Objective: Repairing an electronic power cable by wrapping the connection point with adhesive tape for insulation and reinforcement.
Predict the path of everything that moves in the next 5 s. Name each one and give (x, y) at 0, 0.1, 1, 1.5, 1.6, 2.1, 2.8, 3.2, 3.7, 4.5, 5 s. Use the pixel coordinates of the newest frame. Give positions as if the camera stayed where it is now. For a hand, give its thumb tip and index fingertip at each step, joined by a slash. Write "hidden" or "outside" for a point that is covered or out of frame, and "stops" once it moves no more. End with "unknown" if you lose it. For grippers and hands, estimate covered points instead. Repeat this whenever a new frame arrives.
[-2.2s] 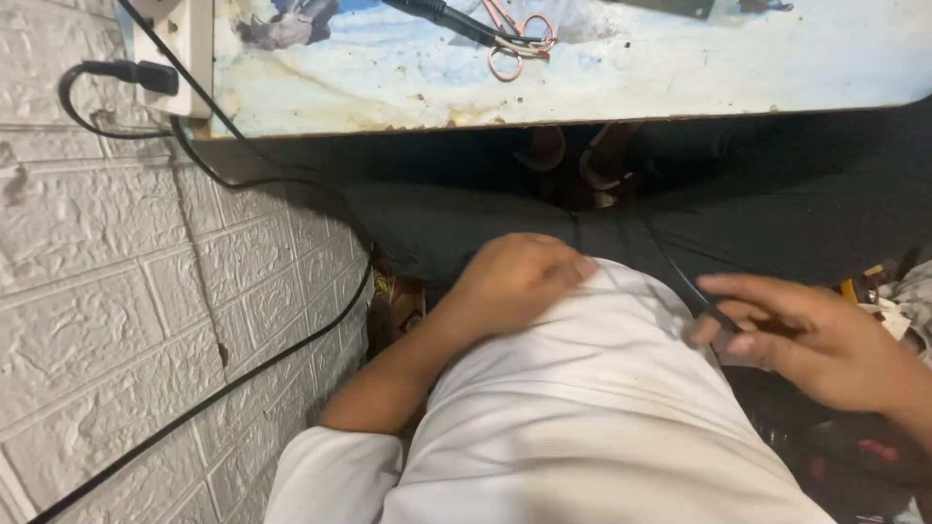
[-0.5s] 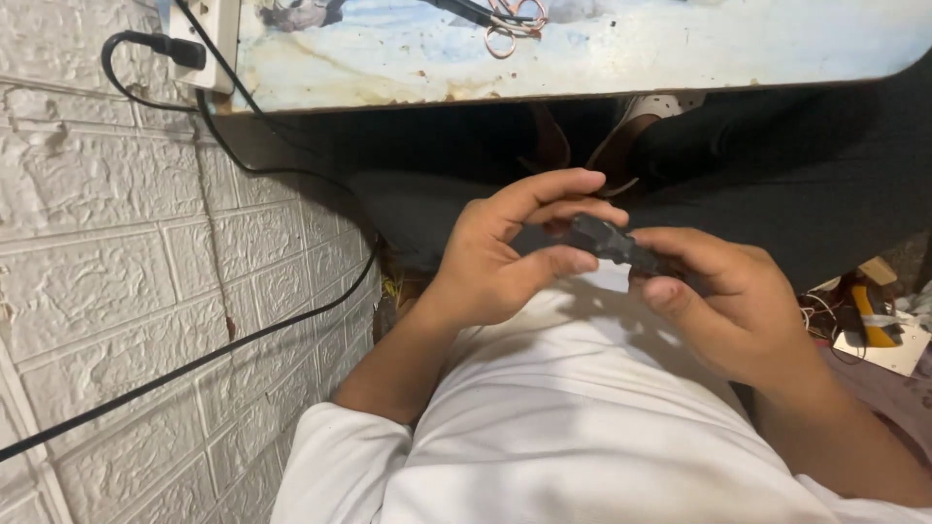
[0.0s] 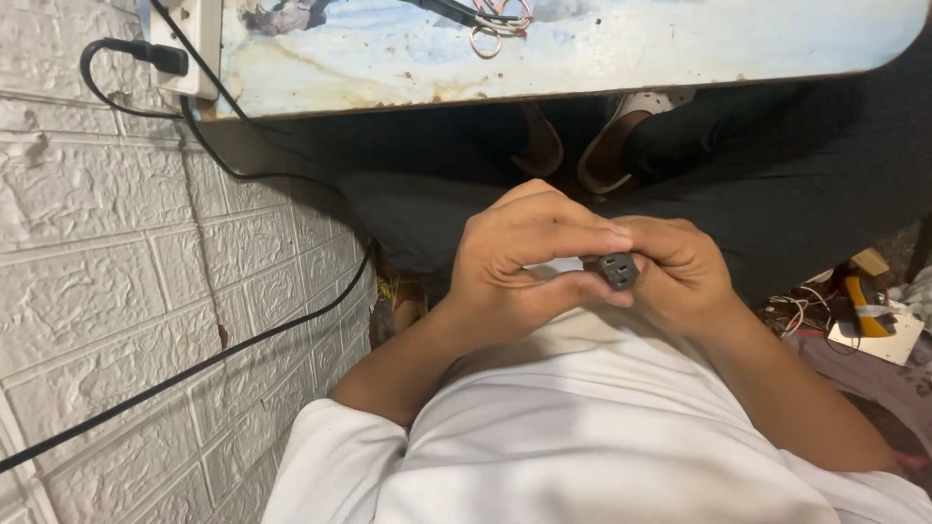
black power cord with three-slot connector: (619, 271) (625, 272) (611, 211) (656, 159) (652, 156) (775, 128) (710, 211) (770, 174) (670, 180) (684, 222) (716, 185)
short black two-hole plug cable with stripped wires: (457, 13) (457, 13) (508, 29) (496, 20) (493, 20) (587, 158) (580, 177) (575, 175) (575, 186) (570, 198) (569, 193)
left hand: (629, 292)/(624, 247) (630, 289)/(630, 249) (496, 33)/(498, 20) (488, 25)/(482, 15) (477, 13)/(478, 22) (597, 146)/(611, 109) (604, 156)/(608, 155) (597, 162)/(602, 167) (586, 171)/(587, 177) (589, 191)/(593, 188) (584, 177)/(585, 171)
right hand: (627, 262)/(591, 263) (623, 260)/(592, 261) (624, 227)/(620, 200) (666, 174)/(627, 171) (664, 174)/(623, 169) (632, 192)/(656, 120) (629, 192)/(620, 191) (650, 181)/(654, 121) (599, 160)/(607, 183) (613, 174)/(604, 188) (625, 153)/(604, 183)

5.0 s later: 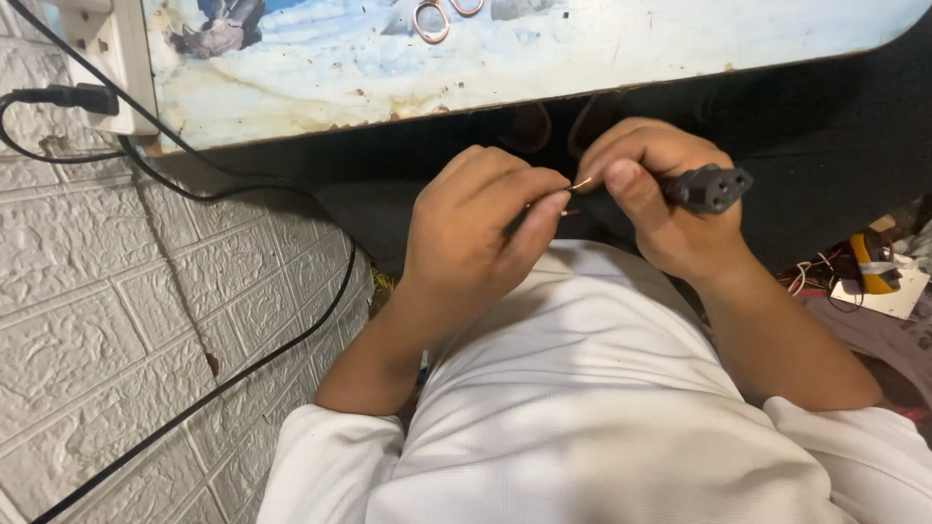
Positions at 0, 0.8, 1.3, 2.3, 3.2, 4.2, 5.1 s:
black power cord with three-slot connector: (708, 189) (719, 212) (742, 188) (717, 217) (640, 202) (619, 194) (605, 195)
short black two-hole plug cable with stripped wires: (550, 198) (543, 208) (546, 207) (540, 211) (590, 222) (581, 206) hidden
left hand: (562, 193)/(563, 185) (572, 204)/(576, 198) (572, 196)/(580, 195) (581, 201)/(577, 192) (596, 217)/(595, 210) (575, 197)/(575, 196) (524, 183)/(548, 211)
right hand: (606, 160)/(587, 188) (580, 189)/(590, 198) (584, 190)/(589, 179) (591, 192)/(588, 194) (645, 222)/(632, 180) (614, 211)/(614, 188) (603, 212)/(608, 189)

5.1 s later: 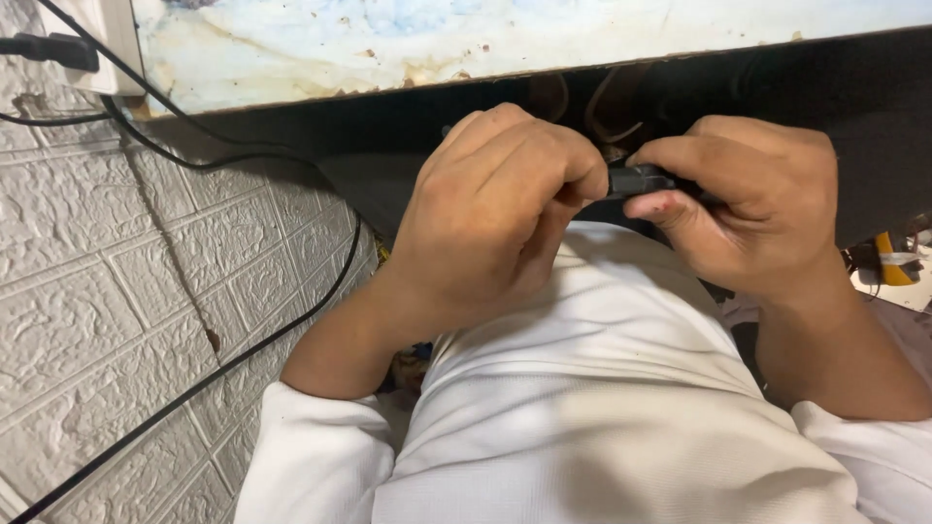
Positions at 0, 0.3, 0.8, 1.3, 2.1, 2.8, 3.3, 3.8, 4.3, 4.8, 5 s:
black power cord with three-slot connector: (638, 182) (637, 183) (627, 192) (613, 197) (650, 200) (685, 159) hidden hidden hidden (660, 164) (646, 162)
short black two-hole plug cable with stripped wires: hidden hidden (565, 190) (565, 197) (612, 189) (634, 149) (669, 155) (652, 157) (654, 161) (606, 148) (639, 151)
left hand: (556, 169)/(582, 203) (558, 174)/(585, 201) (556, 181)/(575, 205) (526, 198)/(556, 226) (625, 206)/(608, 201) (642, 146)/(643, 149) (663, 163)/(659, 152) (653, 160)/(651, 151) (643, 166)/(663, 146) (637, 144)/(639, 144) (630, 145)/(640, 147)
right hand: (636, 202)/(640, 175) (626, 202)/(626, 164) (620, 211)/(615, 172) (604, 216)/(606, 179) (665, 199)/(624, 192) (653, 176)/(695, 129) (690, 142)/(683, 144) (658, 150)/(670, 149) (660, 158)/(671, 152) (616, 184)/(630, 128) (628, 190)/(639, 129)

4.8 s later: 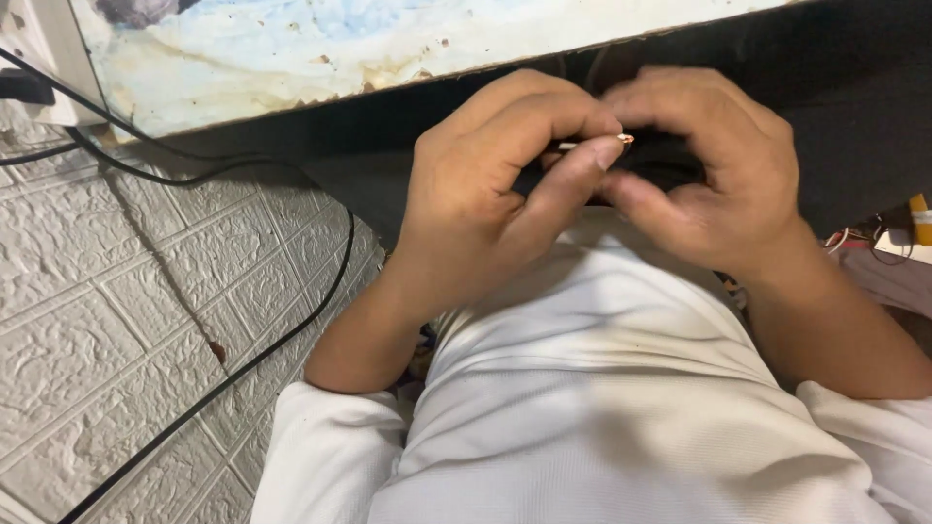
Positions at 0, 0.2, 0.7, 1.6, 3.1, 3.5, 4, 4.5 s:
black power cord with three-slot connector: (641, 154) (630, 150) (641, 158) (624, 162) (605, 149) (610, 144) (605, 127) (589, 108)
short black two-hole plug cable with stripped wires: (575, 146) (610, 148) (620, 171) hidden hidden hidden hidden hidden
left hand: (608, 140)/(612, 137) (597, 144)/(611, 143) (608, 157)/(609, 157) (587, 131)/(585, 152) (548, 132)/(563, 147) (568, 112)/(550, 153) (539, 117)/(557, 132) (540, 93)/(548, 110)
right hand: (598, 176)/(612, 113) (612, 181)/(621, 113) (647, 184)/(625, 122) (631, 180)/(604, 118) (611, 167)/(580, 106) (620, 164)/(589, 109) (611, 148)/(581, 89) (598, 117)/(572, 67)

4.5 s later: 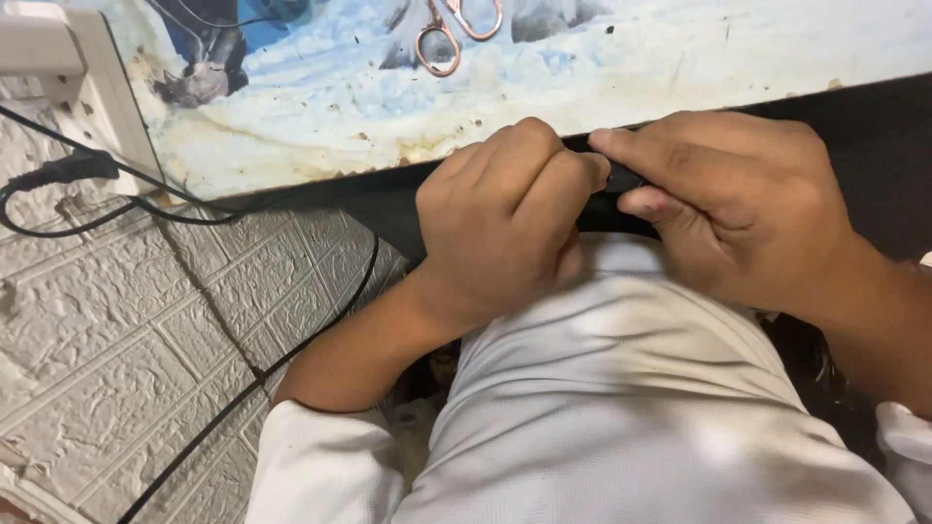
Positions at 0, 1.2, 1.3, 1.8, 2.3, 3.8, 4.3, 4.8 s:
black power cord with three-slot connector: (623, 178) (667, 159) (672, 152) (654, 106) (658, 93) (663, 81) (664, 84) (688, 72)
short black two-hole plug cable with stripped wires: hidden (524, 123) (512, 123) (495, 112) (508, 106) (530, 87) (531, 86) (496, 43)
left hand: (574, 169)/(581, 182) (603, 165)/(589, 201) (607, 158)/(593, 190) (585, 102)/(581, 130) (585, 80)/(582, 105) (584, 55)/(550, 110) (590, 62)/(543, 111) (582, 42)/(546, 85)
right hand: (632, 187)/(607, 136) (633, 189)/(685, 124) (648, 182)/(685, 116) (661, 120)/(670, 59) (674, 111)/(675, 50) (654, 112)/(680, 47) (657, 112)/(676, 48) (671, 106)/(713, 22)

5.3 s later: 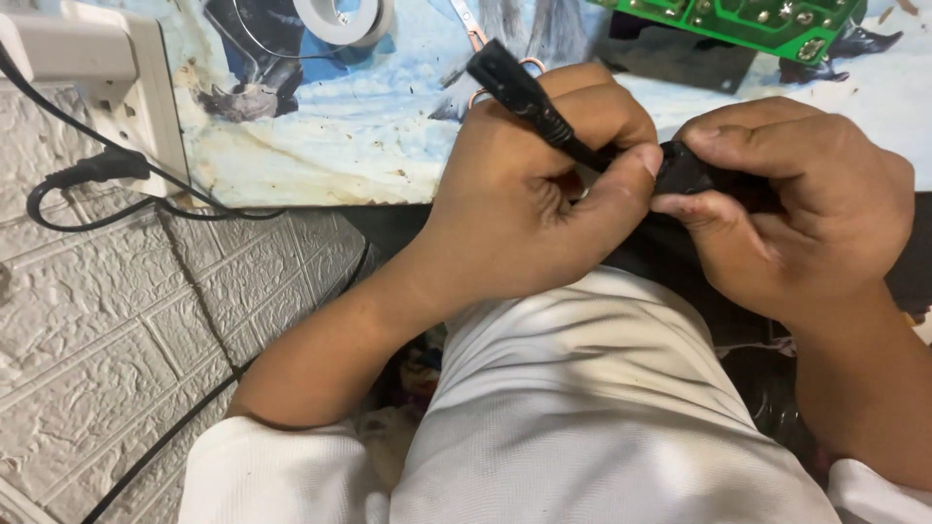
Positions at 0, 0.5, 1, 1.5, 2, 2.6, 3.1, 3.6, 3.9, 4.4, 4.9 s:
black power cord with three-slot connector: (684, 170) (667, 173) (655, 178) (645, 182) (752, 158) (743, 151) (824, 200) (821, 236) (803, 231) (809, 230) (805, 217)
short black two-hole plug cable with stripped wires: (562, 138) (554, 160) (557, 164) (557, 157) (716, 29) outside outside (867, 205) (873, 210) (877, 220) (876, 219)
left hand: (649, 155)/(638, 176) (638, 158)/(608, 179) (617, 158)/(595, 176) (618, 160)/(589, 174) (723, 193)/(721, 130) (733, 181)/(767, 129) (820, 225)/(813, 184) (838, 264)/(798, 239) (819, 258)/(793, 229) (823, 246)/(802, 231) (826, 237)/(800, 222)
right hand: (674, 186)/(692, 135) (671, 188)/(683, 140) (650, 191)/(674, 160) (641, 201)/(665, 165) (765, 198)/(791, 117) (802, 249)/(806, 209) outside (835, 229)/(824, 203) (825, 234)/(821, 216) (823, 232)/(816, 220) (823, 227)/(825, 208)

